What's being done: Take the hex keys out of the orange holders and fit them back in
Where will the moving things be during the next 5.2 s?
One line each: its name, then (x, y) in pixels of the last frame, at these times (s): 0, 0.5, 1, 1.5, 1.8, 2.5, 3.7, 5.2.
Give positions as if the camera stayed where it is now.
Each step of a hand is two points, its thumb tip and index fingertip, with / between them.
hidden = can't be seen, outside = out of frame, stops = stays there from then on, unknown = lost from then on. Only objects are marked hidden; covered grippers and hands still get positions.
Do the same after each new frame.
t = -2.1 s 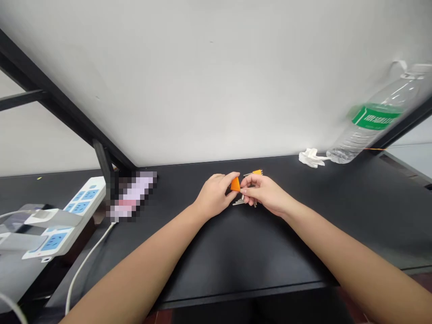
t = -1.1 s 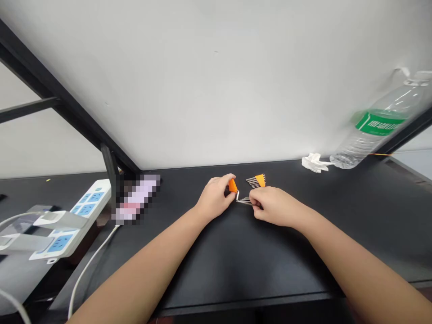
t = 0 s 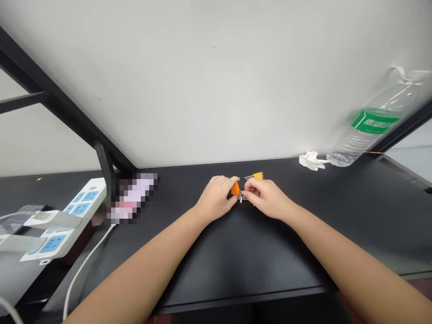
right hand: (245, 194)/(250, 197) (257, 204)/(257, 209) (253, 195)/(255, 201) (242, 185)/(244, 195) (242, 185)/(239, 187) (257, 202)/(256, 203) (239, 192)/(243, 193) (248, 194)/(239, 192)

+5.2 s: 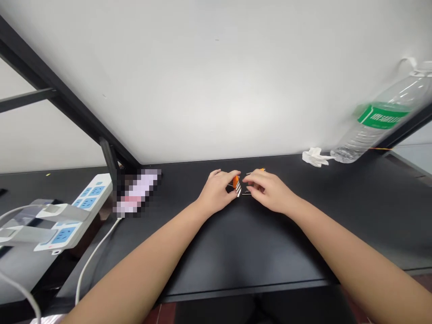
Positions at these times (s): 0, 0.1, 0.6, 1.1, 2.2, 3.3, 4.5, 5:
thin silver hex key: hidden hidden (249, 191) (249, 190) (249, 177) (248, 182) hidden hidden
left hand: (237, 190)/(241, 175) (235, 189)/(240, 174) (234, 189)/(239, 174) (234, 189)/(239, 174) (238, 190)/(241, 177) (237, 191)/(241, 177) (241, 192)/(247, 182) (232, 188)/(240, 175)
right hand: (251, 190)/(243, 188) (253, 193)/(250, 193) (260, 196)/(259, 198) (260, 203)/(261, 207) (258, 178)/(263, 191) (253, 186)/(262, 199) (243, 188)/(249, 198) (259, 190)/(259, 194)

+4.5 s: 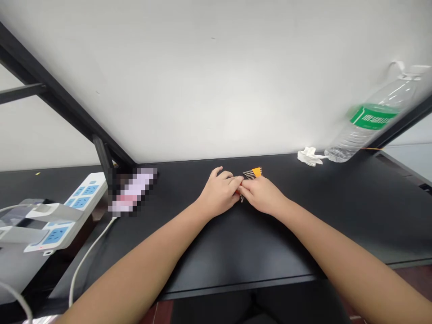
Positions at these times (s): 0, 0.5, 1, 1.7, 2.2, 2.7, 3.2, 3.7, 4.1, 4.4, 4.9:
orange hex key holder: hidden (230, 180) (231, 178) (236, 185) (235, 183) (235, 185) (233, 181) (235, 183) (236, 185) stops
small silver hex key: hidden hidden (245, 191) (245, 191) (245, 191) (245, 191) (248, 191) (245, 182) (242, 181) stops
left hand: (237, 190)/(243, 180) (228, 186)/(235, 174) (229, 187)/(234, 171) (232, 189)/(240, 179) (235, 190)/(238, 177) (234, 190)/(239, 178) (232, 189)/(237, 175) (233, 191)/(239, 177) (234, 192)/(240, 178) (235, 192)/(241, 180) (238, 194)/(241, 181)
right hand: (239, 186)/(245, 196) (254, 188)/(254, 192) (254, 189)/(253, 190) (247, 185)/(249, 189) (240, 180)/(240, 181) (243, 184)/(249, 189) (256, 196)/(256, 198) (254, 191)/(254, 191) (251, 184)/(251, 187) (250, 183)/(249, 190) (247, 184)/(244, 182)

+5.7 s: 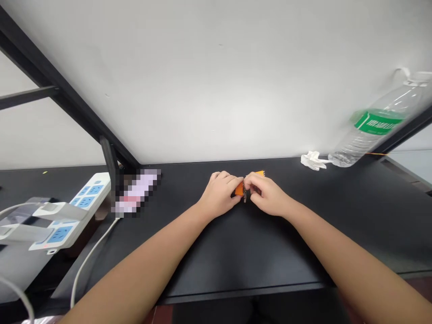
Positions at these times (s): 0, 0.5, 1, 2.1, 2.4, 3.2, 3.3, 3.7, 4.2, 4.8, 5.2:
orange hex key holder: (240, 189) (222, 177) (221, 173) stops
orange hex key holder: (261, 173) (258, 178) (238, 190) (238, 192) (234, 188) (235, 182) (237, 183) (238, 183) (236, 182) (239, 182) (240, 184)
large silver hex key: hidden hidden hidden hidden hidden hidden (243, 185) (244, 188) (255, 184) (253, 187) (250, 190)
left hand: (238, 194)/(242, 183) (222, 179)/(224, 169) (239, 199)/(246, 187) (245, 201)/(247, 193) (242, 192)/(244, 195) (240, 187)/(235, 192) (240, 189)/(235, 194) (241, 189)/(236, 195) (240, 188)/(236, 188) (242, 189)/(240, 185) (241, 193)/(242, 177)
right hand: (256, 193)/(252, 191) (265, 185)/(260, 176) (249, 191)/(246, 193) (243, 189)/(249, 199) (245, 185)/(250, 195) (251, 184)/(250, 184) (246, 188)/(243, 184) (246, 192)/(243, 186) (265, 183)/(263, 183) (246, 189)/(245, 185) (245, 189)/(245, 185)

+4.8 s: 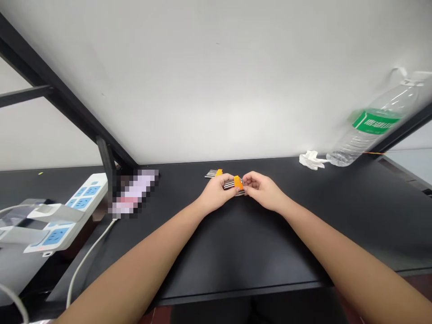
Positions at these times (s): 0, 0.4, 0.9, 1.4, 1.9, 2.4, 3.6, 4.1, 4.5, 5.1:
thin silver hex key: hidden hidden hidden hidden (243, 179) (250, 184) (249, 191) stops
small silver hex key: hidden hidden hidden hidden hidden hidden hidden (243, 180) (244, 180) (253, 185)
left hand: (241, 189)/(239, 184) (240, 193)/(240, 176) (236, 188)/(237, 175) (238, 189)/(238, 176) (239, 188)/(240, 176) (235, 186)/(236, 174) (234, 187)/(237, 174) (238, 191)/(241, 181) (239, 191)/(241, 182) (236, 189)/(238, 176)
right hand: (244, 188)/(244, 185) (243, 189)/(244, 185) (256, 188)/(255, 187) (249, 187)/(247, 185) (244, 187)/(240, 179) (260, 185)/(256, 185) (261, 187)/(256, 186) (245, 186)/(243, 181) (245, 187)/(242, 182) (263, 184)/(258, 184)

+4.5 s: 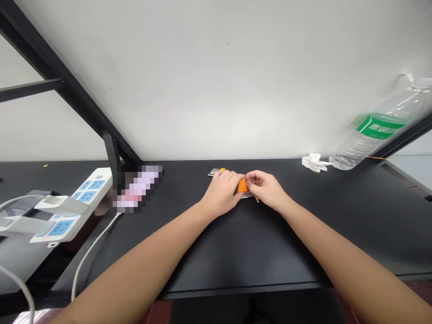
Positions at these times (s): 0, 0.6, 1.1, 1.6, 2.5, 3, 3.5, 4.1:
orange hex key holder: (242, 185) (237, 182) (241, 183) (243, 186) (237, 182) (234, 175) (240, 180) (236, 179)
large silver hex key: (248, 193) (248, 193) hidden hidden (245, 196) (251, 178) (246, 185) (241, 187)
small silver hex key: (246, 179) (254, 184) hidden hidden hidden hidden hidden hidden
left hand: (241, 190)/(244, 181) (238, 188)/(240, 175) (240, 189)/(242, 177) (241, 190)/(245, 180) (239, 188)/(240, 175) (237, 183)/(237, 170) (241, 187)/(242, 174) (236, 187)/(238, 173)
right hand: (247, 186)/(244, 181) (265, 185)/(260, 184) (254, 187)/(250, 186) (253, 185)/(251, 180) (255, 197)/(253, 200) (258, 182)/(259, 182) (250, 186)/(249, 183) (255, 200)/(252, 201)

